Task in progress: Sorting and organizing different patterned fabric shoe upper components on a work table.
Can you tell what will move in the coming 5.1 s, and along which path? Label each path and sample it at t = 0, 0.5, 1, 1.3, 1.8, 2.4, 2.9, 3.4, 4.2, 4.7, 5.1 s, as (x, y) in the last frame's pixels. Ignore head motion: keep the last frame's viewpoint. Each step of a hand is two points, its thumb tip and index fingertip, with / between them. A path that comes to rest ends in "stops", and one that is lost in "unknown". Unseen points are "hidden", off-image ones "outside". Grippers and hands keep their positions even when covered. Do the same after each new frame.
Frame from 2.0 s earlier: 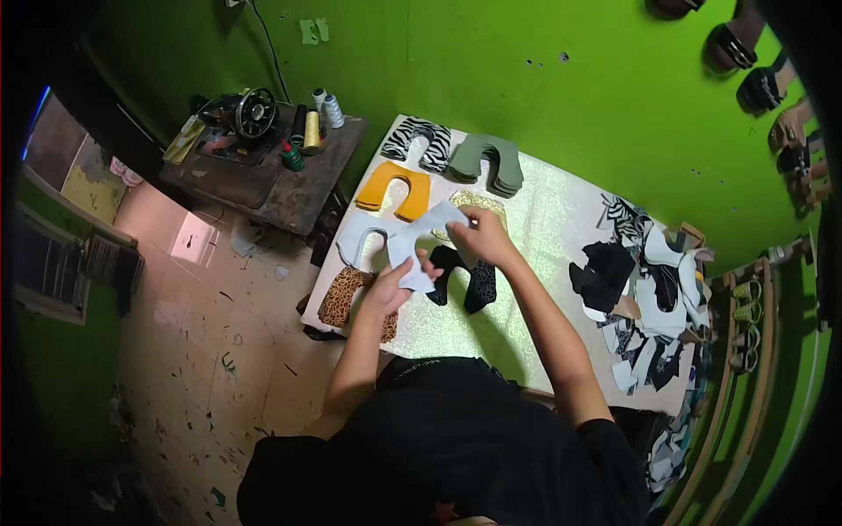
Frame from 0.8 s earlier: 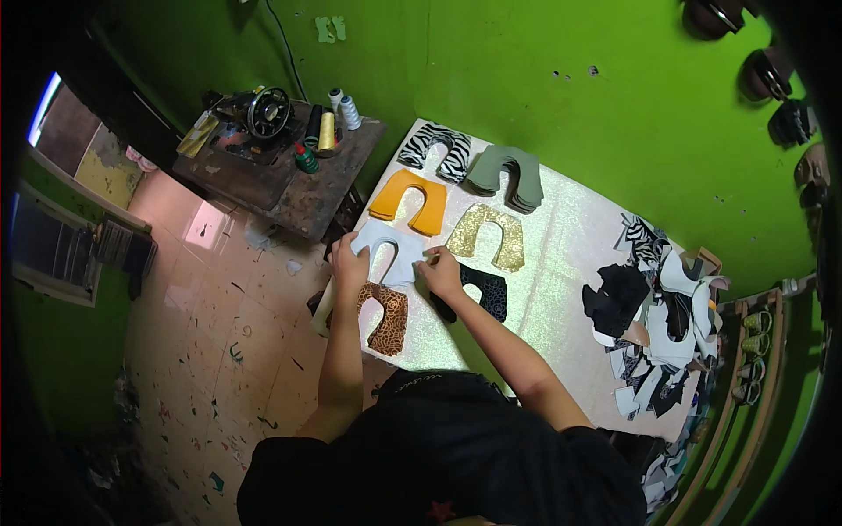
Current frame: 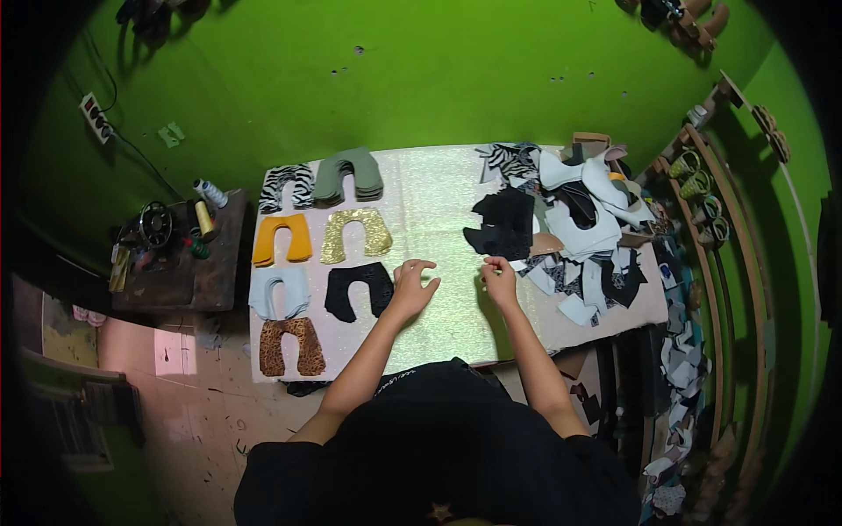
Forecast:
black patterned shoe upper: (508, 227) (508, 227) (503, 237) (501, 236) (489, 234) (487, 242) (490, 240) (497, 241) (480, 237) (474, 285) (461, 296)
left hand: (438, 283)/(433, 267) (483, 279)/(479, 265) (493, 262)/(489, 251) (501, 248)/(501, 239) (494, 233)/(495, 238) (478, 241)/(467, 244) (488, 244)/(480, 246) (479, 235)/(482, 246) (458, 232)/(469, 235) (450, 234)/(467, 255) (435, 253)/(464, 281)
right hand: (482, 266)/(485, 261) (512, 251)/(530, 241) (522, 248)/(527, 250) (513, 240)/(524, 229) (492, 244)/(491, 236) (504, 221)/(513, 215) (502, 218)/(510, 218) (518, 208)/(523, 202) (497, 219)/(497, 207) (475, 274)/(461, 255) (452, 285)/(425, 257)

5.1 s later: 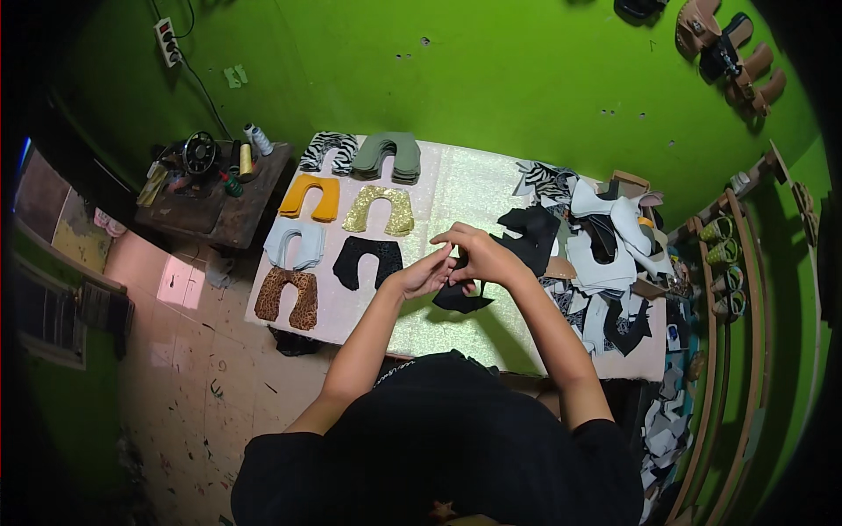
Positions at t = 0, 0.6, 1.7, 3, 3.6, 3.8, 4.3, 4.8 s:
black patterned shoe upper: (460, 289) (434, 257) (381, 250) (374, 250) stops
left hand: (448, 243)/(469, 279) (434, 251)/(447, 249) (364, 263)/(392, 256) (357, 262)/(349, 253) (361, 275)/(357, 248) (365, 272)/(355, 245) (447, 268)/(434, 240) (496, 269)/(495, 247)
right hand: (455, 278)/(436, 242) (453, 279)/(454, 236) (399, 243)/(400, 248) (393, 265)/(407, 257) (393, 274)/(409, 262) (414, 273)/(430, 260) (523, 262)/(543, 253) (519, 258)/(535, 253)

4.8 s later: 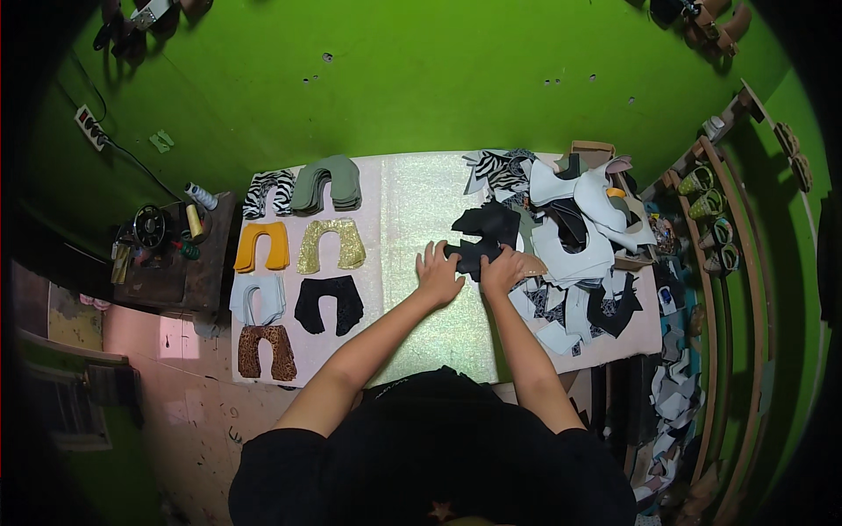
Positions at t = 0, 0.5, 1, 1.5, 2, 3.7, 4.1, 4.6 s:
black patterned shoe upper: (484, 246) (482, 246) (473, 249) (475, 249) (478, 248) (395, 301) (380, 308) (372, 341)
left hand: (460, 279)/(455, 256) (469, 277)/(468, 257) (467, 246)/(466, 246) (462, 237)/(465, 239) (477, 241)/(473, 233) (395, 274)/(422, 282) (383, 289)/(417, 298) (388, 335)/(412, 342)
right hand: (485, 259)/(500, 250) (484, 257)/(490, 251) (478, 250)/(477, 246) (489, 242)/(498, 240) (485, 242)/(486, 242) (431, 261)/(435, 254) (424, 261)/(421, 254) (408, 302)/(395, 272)

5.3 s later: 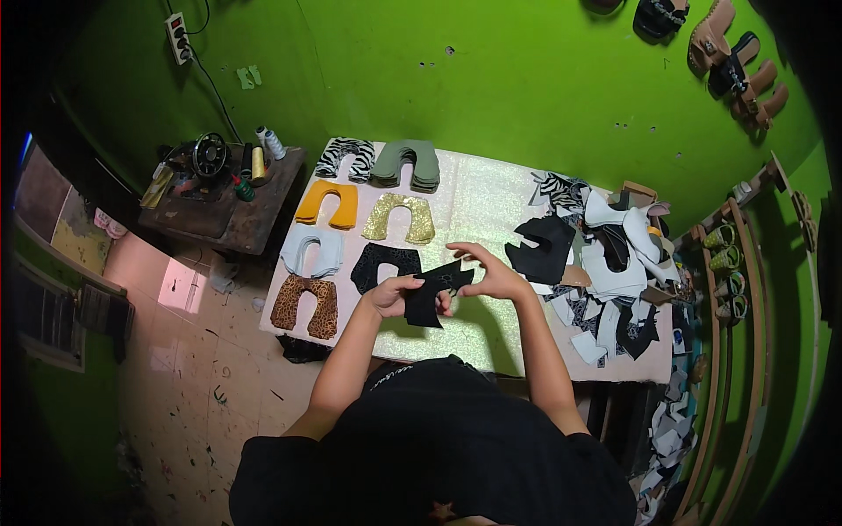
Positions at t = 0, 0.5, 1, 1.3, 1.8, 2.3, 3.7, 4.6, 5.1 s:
black patterned shoe upper: (433, 284) (427, 284) (433, 284) (431, 284) (431, 283) (418, 282) (400, 259) (386, 256) (386, 256)
left hand: (419, 281)/(448, 294) (423, 267)/(450, 288) (418, 265)/(453, 286) (413, 265)/(445, 291) (417, 275)/(447, 290) (404, 296)/(436, 303) (383, 267)/(383, 245) (411, 271)/(420, 248) (509, 283)/(518, 267)
right hand: (461, 292)/(450, 248) (453, 290)/(446, 264) (453, 284)/(452, 268) (455, 282)/(452, 267) (452, 276)/(453, 258) (439, 294)/(432, 286) (412, 277)/(433, 258) (453, 281)/(466, 261) (536, 276)/(551, 271)

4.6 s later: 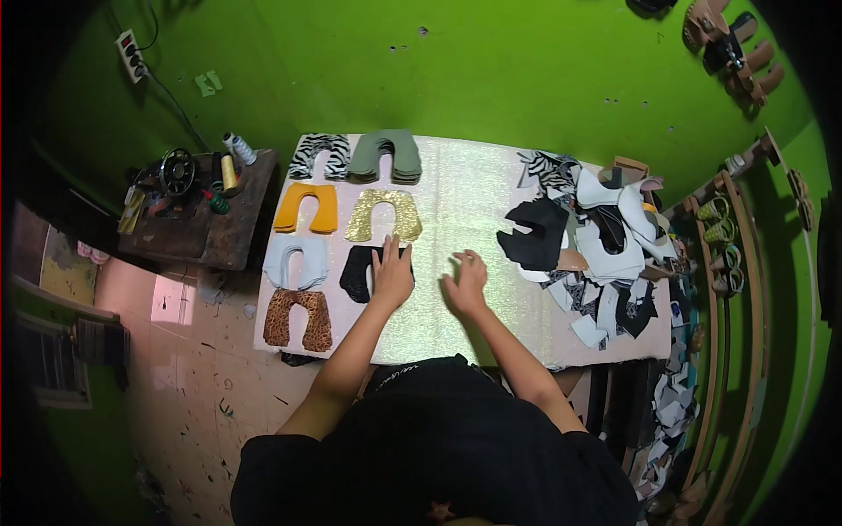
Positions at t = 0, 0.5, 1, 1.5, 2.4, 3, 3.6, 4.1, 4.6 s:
black patterned shoe upper: (542, 234) (542, 234) (545, 237) (542, 238) (538, 225) (535, 232) (520, 246) (495, 281) (471, 294)
left hand: (401, 270)/(408, 245) (503, 272)/(511, 254) (526, 254)/(530, 237) (517, 240)/(518, 234) (497, 206)/(499, 204) (486, 208)/(488, 203) (487, 230)/(491, 228) (487, 257)/(494, 257) (466, 275)/(482, 272)
right hand: (445, 276)/(457, 254) (529, 260)/(544, 254) (538, 259)/(542, 250) (535, 260)/(543, 257) (524, 258)/(535, 255) (531, 253)/(540, 252) (529, 247)/(529, 242) (499, 265)/(491, 257) (475, 279)/(480, 243)

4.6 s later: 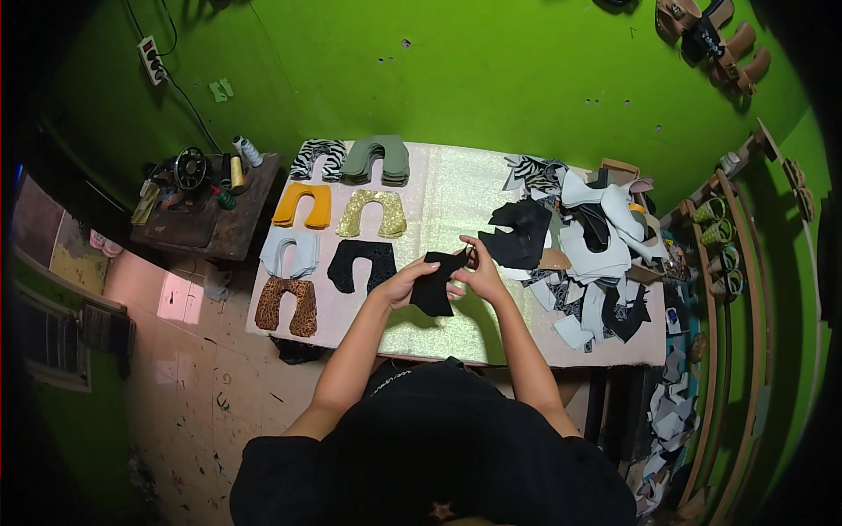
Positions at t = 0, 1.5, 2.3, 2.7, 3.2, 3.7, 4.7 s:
black patterned shoe upper: (437, 277) (434, 289) (399, 266) (366, 253) stops
left hand: (437, 263)/(456, 263) (433, 291)/(448, 300) (364, 274)/(395, 277) (345, 265)/(351, 259) (345, 265)/(339, 253) (361, 278)/(342, 248) (423, 277)/(419, 254)
right hand: (452, 272)/(460, 238) (445, 273)/(440, 269) (429, 251)/(430, 260) (395, 262)/(399, 263) (392, 267)/(403, 263) (376, 257)/(377, 245) (472, 273)/(487, 257)

